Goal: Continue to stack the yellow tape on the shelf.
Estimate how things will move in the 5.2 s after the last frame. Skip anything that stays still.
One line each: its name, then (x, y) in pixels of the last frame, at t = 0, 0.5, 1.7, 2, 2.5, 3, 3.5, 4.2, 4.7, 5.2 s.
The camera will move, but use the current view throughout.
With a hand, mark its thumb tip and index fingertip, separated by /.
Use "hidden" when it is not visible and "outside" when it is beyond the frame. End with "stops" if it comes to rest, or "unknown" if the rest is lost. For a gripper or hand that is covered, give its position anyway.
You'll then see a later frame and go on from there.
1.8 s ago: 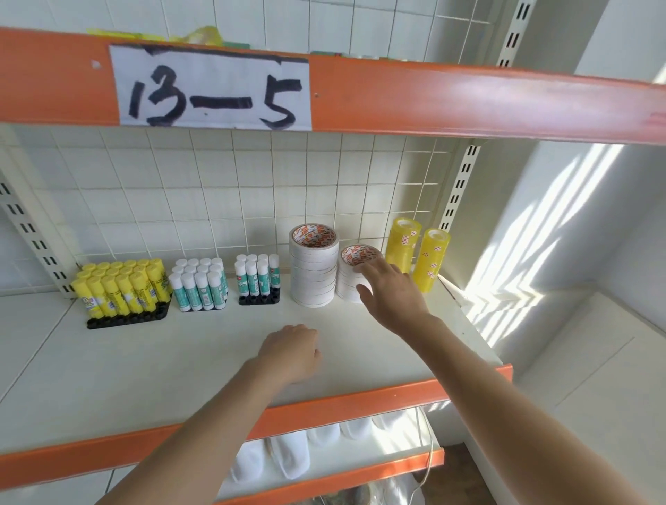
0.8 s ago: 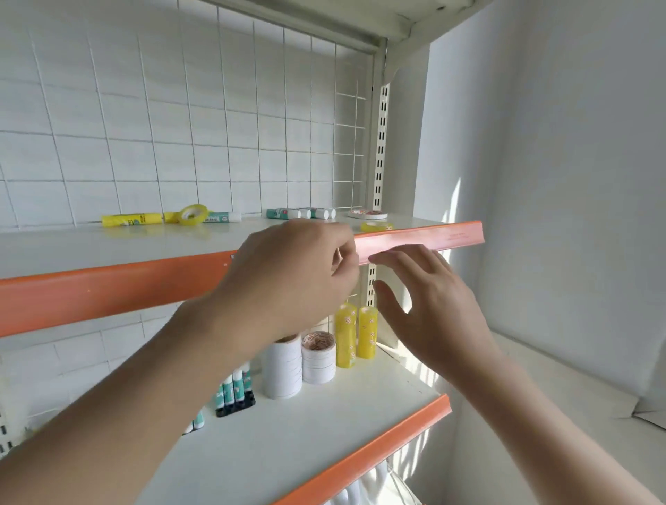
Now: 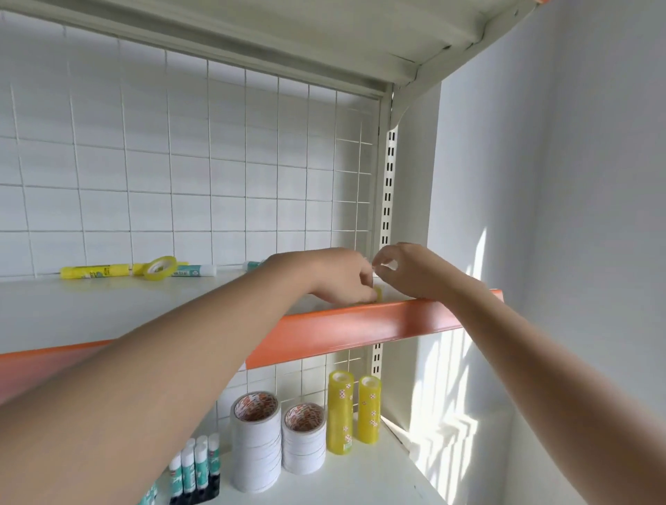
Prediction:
yellow tape roll: (376, 296) hidden (287, 426) (288, 459) (305, 486) outside stops
thin white tape roll: (387, 267) (358, 271) (373, 366) (370, 419) (360, 458) (336, 492) (332, 498) (326, 463) (305, 414) (301, 412)
left hand: (375, 293)/(368, 295) (356, 289)/(342, 284) (302, 454)/(279, 377) (300, 483)/(286, 426) outside/(297, 485) outside/(284, 502) outside/(283, 502) outside stops
right hand: (377, 267)/(372, 265) (370, 273)/(365, 273) (360, 416)/(361, 403) (360, 463)/(363, 451) (361, 493)/(361, 490) outside outside (333, 477)/(335, 478) (309, 437)/(315, 435) (304, 427)/(309, 429)

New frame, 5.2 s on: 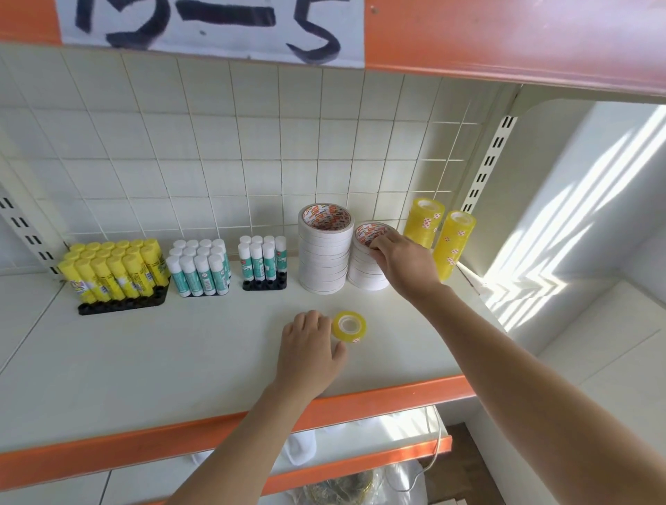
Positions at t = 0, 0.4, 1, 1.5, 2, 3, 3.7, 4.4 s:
yellow tape roll: (349, 326) (349, 326) (356, 324) (372, 317) (430, 239) (431, 201) stops
right hand: (376, 250)/(380, 253) (375, 255)/(375, 247) (364, 337)/(362, 318) (377, 327)/(376, 313) (423, 253)/(432, 245) (427, 209)/(435, 204) (426, 207)/(436, 201) (423, 212)/(436, 203)

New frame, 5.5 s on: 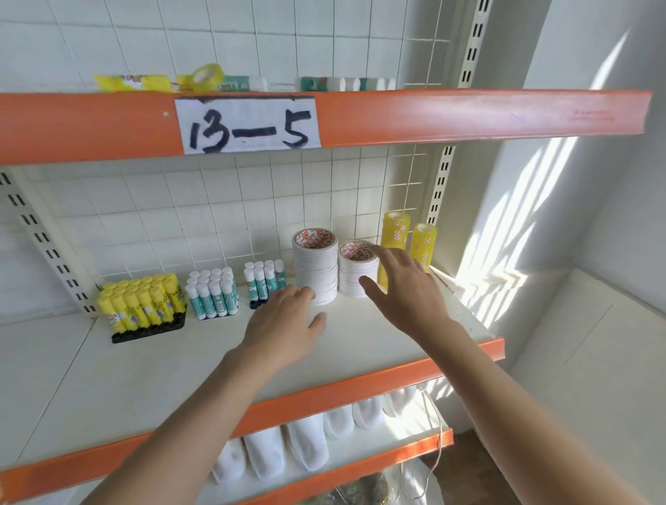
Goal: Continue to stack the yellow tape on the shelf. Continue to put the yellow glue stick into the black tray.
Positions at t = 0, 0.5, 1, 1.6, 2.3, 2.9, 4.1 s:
yellow tape roll: (206, 78) (206, 78) (206, 78) (206, 78) (203, 77) outside (298, 342)
yellow glue stick: (133, 83) (133, 83) (134, 80) (135, 75) (135, 75) outside (249, 358)
left hand: (322, 307)/(312, 294) (266, 270)/(277, 250) outside (106, 44)/(110, 40) (100, 64)/(104, 54) outside (249, 359)/(247, 355)
right hand: (363, 277)/(370, 245) (319, 263)/(334, 216) (173, 13)/outside (214, 76)/(194, 61) (206, 74)/(195, 75) (136, 20)/(133, 5) (300, 355)/(302, 347)

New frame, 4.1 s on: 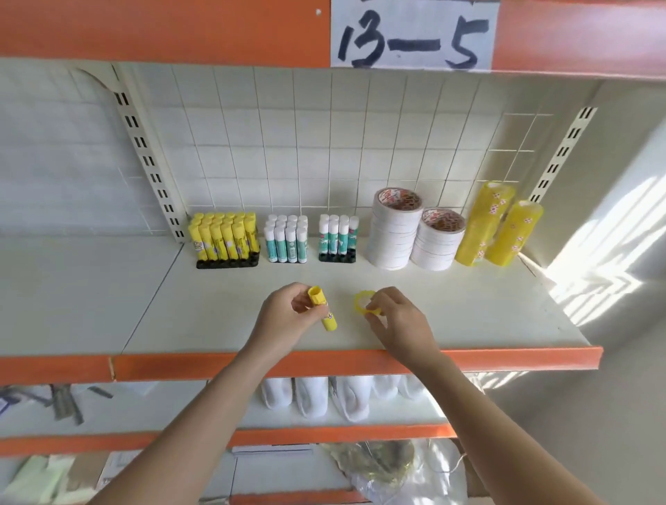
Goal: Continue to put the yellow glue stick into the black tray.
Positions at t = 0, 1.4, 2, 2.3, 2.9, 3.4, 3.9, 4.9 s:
yellow tape roll: (367, 303) hidden (321, 296) (321, 296) (321, 296) (320, 300) (319, 304) (463, 289)
yellow glue stick: (323, 308) (276, 299) (254, 252) (254, 241) stops
left hand: (324, 309)/(323, 305) (276, 310)/(271, 296) (226, 311)/(231, 311) (229, 314)/(233, 313) (228, 309)/(232, 307) (229, 321)/(226, 321) (265, 331)/(263, 328) (443, 289)/(456, 283)
right hand: (369, 316)/(372, 309) (275, 290)/(280, 282) (252, 244)/(258, 240) (251, 235)/(256, 233) (264, 242)/(255, 232) (278, 268)/(266, 252) (319, 314)/(334, 306) (474, 286)/(464, 294)

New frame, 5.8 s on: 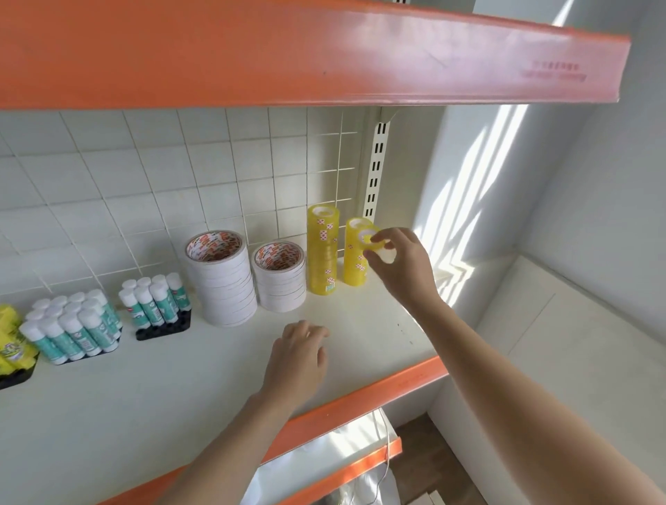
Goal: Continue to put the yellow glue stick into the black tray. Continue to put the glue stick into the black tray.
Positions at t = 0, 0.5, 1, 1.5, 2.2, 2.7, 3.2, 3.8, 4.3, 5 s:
yellow tape roll: (371, 238) (363, 221) stops
green and white glue stick: hidden hidden hidden hidden (181, 26) (181, 26) (181, 26) (181, 26) (196, 29) outside
green and white glue stick: hidden hidden hidden hidden (254, 31) (254, 31) (254, 31) (254, 31) (265, 32) (286, 7)
left hand: (319, 346)/(327, 331) (322, 366)/(328, 352) (320, 364)/(327, 350) (322, 365)/(327, 352) (313, 318)/(314, 305) (213, 296)/(229, 258) unknown
right hand: (366, 255)/(372, 245) (360, 231)/(364, 223) (358, 229)/(362, 223) (357, 231)/(362, 223) (340, 280)/(347, 247) (270, 301)/(292, 241) unknown

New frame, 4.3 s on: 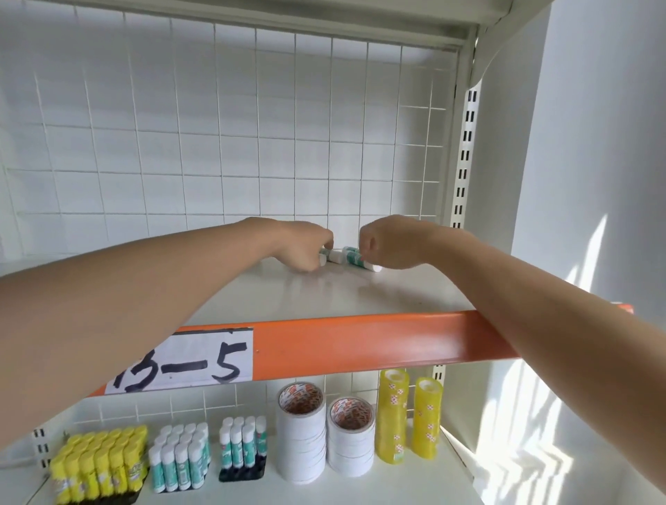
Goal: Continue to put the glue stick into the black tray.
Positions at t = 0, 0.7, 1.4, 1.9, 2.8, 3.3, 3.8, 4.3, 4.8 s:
green and white glue stick: (321, 258) (307, 235) (240, 470) outside outside outside stops
green and white glue stick: (362, 260) (377, 254) (372, 414) outside outside outside (249, 461) (251, 450) (252, 450)
left hand: (316, 259)/(329, 247) (325, 219)/(329, 220) (253, 464)/(239, 421) outside outside outside outside outside outside
right hand: (369, 251)/(373, 257) (380, 247)/(379, 243) (380, 396)/(390, 389) outside outside (243, 502)/(240, 497) (258, 456)/(259, 450) (259, 444)/(263, 443) (268, 457)/(263, 436)

